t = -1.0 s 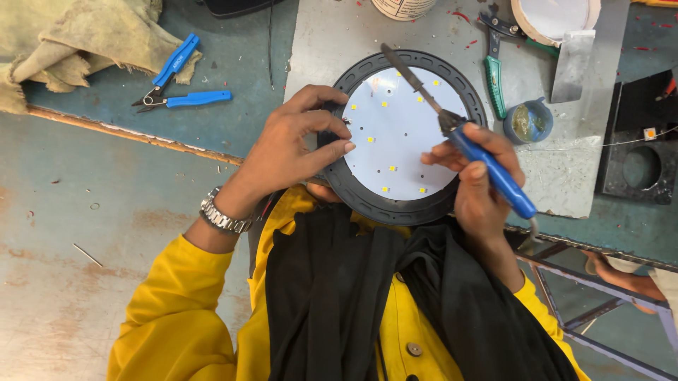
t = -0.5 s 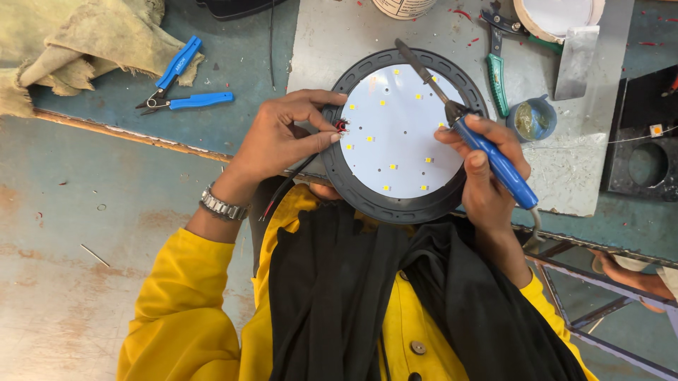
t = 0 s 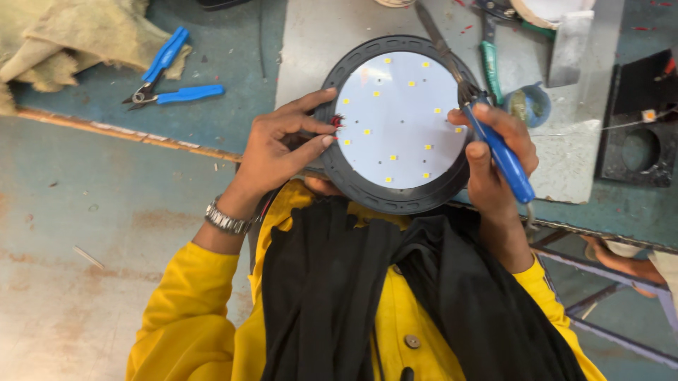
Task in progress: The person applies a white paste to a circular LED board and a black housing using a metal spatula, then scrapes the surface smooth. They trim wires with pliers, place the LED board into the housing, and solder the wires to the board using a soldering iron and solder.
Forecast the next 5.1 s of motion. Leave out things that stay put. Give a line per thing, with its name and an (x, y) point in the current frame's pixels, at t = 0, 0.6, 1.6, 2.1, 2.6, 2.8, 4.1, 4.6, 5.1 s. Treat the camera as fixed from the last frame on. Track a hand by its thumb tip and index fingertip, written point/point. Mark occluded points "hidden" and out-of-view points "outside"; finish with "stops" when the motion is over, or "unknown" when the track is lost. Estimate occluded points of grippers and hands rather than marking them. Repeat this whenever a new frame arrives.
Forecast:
blue-handled soldering iron: (479, 114) (584, 108) (435, 92) (428, 93) (425, 94) (424, 97) (454, 79) (639, 39) outside
small round flux tub: (528, 107) (528, 107) (375, 122) (369, 124) (368, 125) (367, 128) (384, 103) (532, 48) outside
left hand: (325, 142)/(329, 131) (319, 143)/(319, 135) (336, 136)/(332, 133) (335, 133)/(328, 134) (333, 133)/(328, 132) (332, 132)/(327, 132) (320, 128)/(316, 128) (273, 98)/(270, 100) (148, 24)/(140, 29)
right hand: (474, 147)/(485, 112) (490, 143)/(566, 108) (380, 150)/(404, 113) (375, 153)/(398, 117) (373, 154)/(395, 119) (373, 156)/(393, 121) (384, 134)/(432, 91) (511, 88)/(612, 34) (437, 15)/outside

